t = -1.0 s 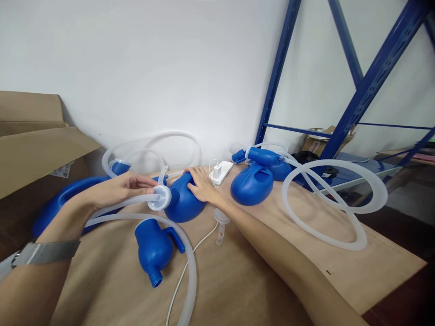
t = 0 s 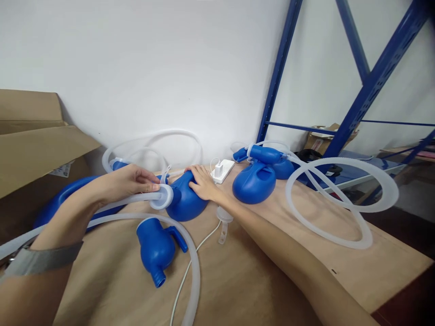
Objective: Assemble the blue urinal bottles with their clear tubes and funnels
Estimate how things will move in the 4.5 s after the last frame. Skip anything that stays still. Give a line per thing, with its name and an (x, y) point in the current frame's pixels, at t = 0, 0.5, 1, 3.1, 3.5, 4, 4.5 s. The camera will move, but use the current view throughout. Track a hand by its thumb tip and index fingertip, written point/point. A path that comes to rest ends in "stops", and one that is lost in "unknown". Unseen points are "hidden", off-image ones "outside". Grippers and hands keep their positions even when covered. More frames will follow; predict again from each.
clear corrugated tube: (126, 216) (41, 223) (50, 212) (74, 202) (74, 203) (76, 203) (67, 206)
left hand: (165, 189)/(161, 188) (161, 246)/(158, 248) (163, 199)/(170, 182) (180, 172)/(175, 186) (181, 171)/(175, 187) (177, 167)/(170, 185) (177, 169)/(174, 184)
right hand: (190, 181)/(183, 173) (188, 172)/(183, 173) (185, 172)/(187, 170) (176, 184)/(171, 179) (176, 184)/(172, 180) (176, 186)/(172, 182) (175, 182)/(172, 181)

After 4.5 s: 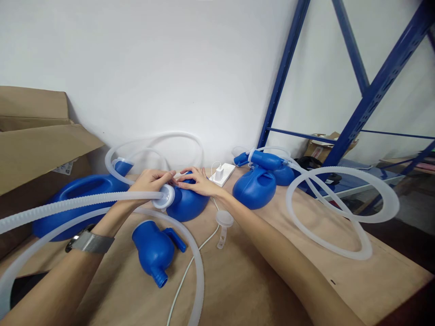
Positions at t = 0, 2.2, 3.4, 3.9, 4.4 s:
clear corrugated tube: (71, 204) (95, 199) (84, 202) (35, 211) (54, 205)
left hand: (180, 172)/(175, 187) (181, 174)/(177, 188) (175, 170)/(172, 187) (174, 173)/(173, 184) (161, 190)/(168, 187)
right hand: (176, 184)/(174, 183) (177, 190)/(178, 186) (179, 191)/(178, 190) (162, 198)/(165, 185) (163, 195)/(161, 174)

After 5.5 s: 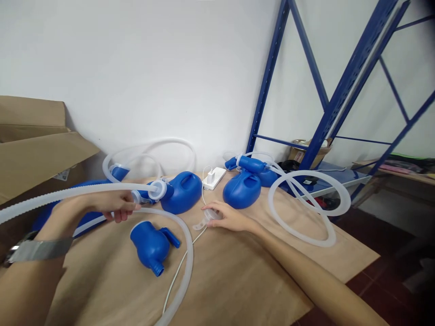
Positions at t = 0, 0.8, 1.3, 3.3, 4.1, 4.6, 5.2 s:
blue funnel cup with handle: (151, 245) (185, 228) (177, 186) hidden (172, 167) stops
clear lid with strap: (209, 216) (206, 215) (213, 166) (205, 162) (193, 149) (192, 147) (200, 152)
left hand: (143, 205)/(130, 209) (185, 234)/(184, 210) (182, 179)/(175, 145) unknown
right hand: (205, 227)/(200, 211) (207, 212)/(201, 207) (227, 156)/(209, 151) (194, 166)/(190, 156) (185, 168)/(186, 133) (179, 168)/(186, 129) (191, 171)/(189, 123)

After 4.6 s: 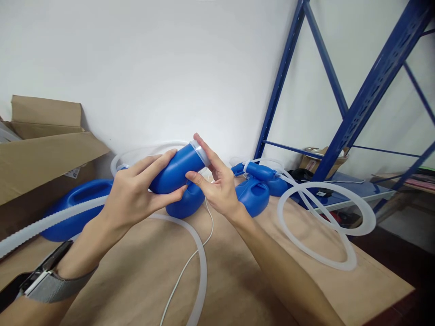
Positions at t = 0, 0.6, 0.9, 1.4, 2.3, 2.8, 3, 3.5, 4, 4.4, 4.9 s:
blue funnel cup with handle: (177, 170) (176, 170) (178, 171) (161, 159) (166, 164) (158, 157) (154, 154) (136, 144) (136, 150) (151, 159) (174, 174)
clear lid with strap: (199, 152) (207, 158) (208, 161) (176, 131) (185, 140) (175, 131) (172, 126) (126, 119) (116, 131) (135, 140) (165, 157)
clear corrugated tube: (68, 214) (68, 214) (68, 214) (68, 214) (68, 214) (68, 214) (68, 214) (68, 214) (156, 217) (167, 218) (174, 217)
left hand: (183, 185)/(181, 151) (176, 177)/(186, 147) (175, 176)/(189, 153) (175, 165)/(158, 141) (178, 172)/(166, 146) (172, 164)/(153, 139) (170, 160)/(150, 136) (155, 152)/(136, 135) (157, 161)/(117, 122) (167, 169)/(139, 135) (187, 191)/(168, 146)
right hand: (184, 174)/(193, 132) (196, 178)/(197, 127) (196, 184)/(194, 132) (200, 175)/(195, 145) (195, 172)/(195, 169) (192, 171)/(183, 161) (190, 171)/(179, 155) (181, 209)/(176, 200) (172, 230)/(170, 217) (197, 225)/(193, 219) unknown

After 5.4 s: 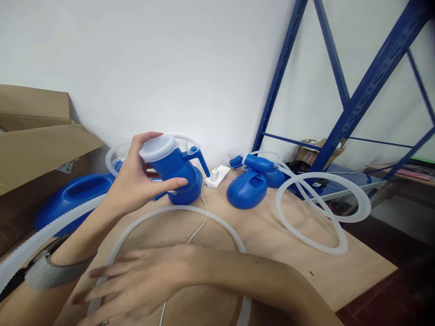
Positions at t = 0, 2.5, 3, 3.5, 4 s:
blue funnel cup with handle: (171, 165) hidden hidden hidden (155, 155)
clear lid with strap: (158, 147) hidden hidden hidden (104, 150)
clear corrugated tube: (184, 208) (264, 245) (265, 209) (265, 176) (286, 184)
right hand: (123, 314)/outside (205, 162)/(197, 141) (217, 160)/(209, 144) (196, 162)/(201, 160) (210, 149)/(218, 164)

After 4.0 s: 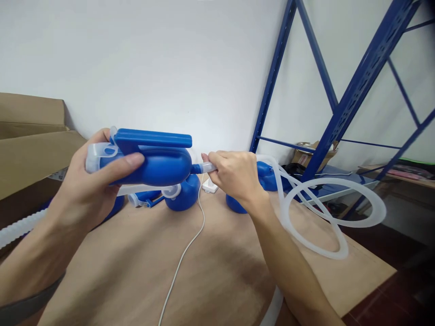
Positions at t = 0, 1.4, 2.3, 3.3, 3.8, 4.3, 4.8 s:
blue funnel cup with handle: (148, 161) (141, 156) (130, 158) (121, 145) (127, 146) (130, 147) (132, 149)
clear lid with strap: (95, 158) (81, 147) (65, 156) (51, 150) (59, 151) (62, 151) (63, 151)
clear corrugated tube: (280, 188) (269, 194) (275, 179) (284, 185) (279, 186) stops
metal wire hose clamp: hidden hidden hidden (206, 140) (200, 147) stops
left hand: (140, 154)/(123, 148) (140, 143)/(118, 139) (129, 150)/(98, 135) (113, 140)/(84, 132) (123, 143)/(89, 136) (128, 146)/(90, 139) (127, 148)/(89, 138)
right hand: (205, 155)/(214, 169) (192, 157)/(202, 169) (195, 172)/(195, 160) (203, 153)/(194, 150) (204, 152)/(188, 162) (197, 154)/(192, 165) (198, 156)/(186, 166)

